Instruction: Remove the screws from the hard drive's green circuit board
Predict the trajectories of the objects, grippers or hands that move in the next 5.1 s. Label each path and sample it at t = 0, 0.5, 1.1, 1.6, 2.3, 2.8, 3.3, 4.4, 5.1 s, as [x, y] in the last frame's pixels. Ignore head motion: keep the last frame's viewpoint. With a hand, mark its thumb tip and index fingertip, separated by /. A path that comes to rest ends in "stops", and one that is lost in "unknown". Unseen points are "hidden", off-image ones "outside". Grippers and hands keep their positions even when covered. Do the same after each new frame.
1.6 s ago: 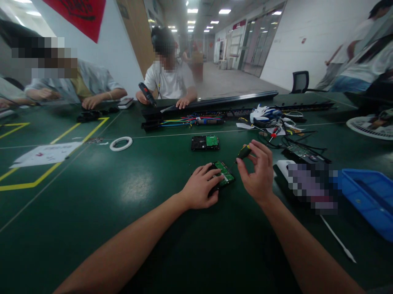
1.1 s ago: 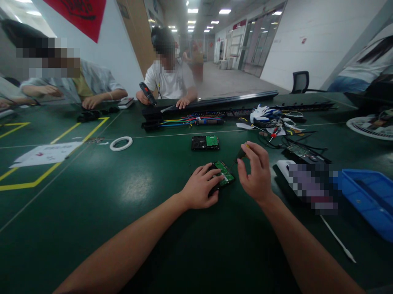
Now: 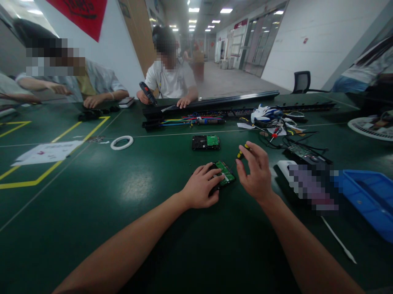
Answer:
right hand: [240, 161]/[240, 146] [240, 161]/[243, 145] [241, 161]/[239, 148] [240, 161]/[238, 147] [240, 161]/[240, 147] [238, 162]/[239, 146] [239, 161]/[241, 144] [239, 161]/[246, 143] [238, 162]/[247, 142]

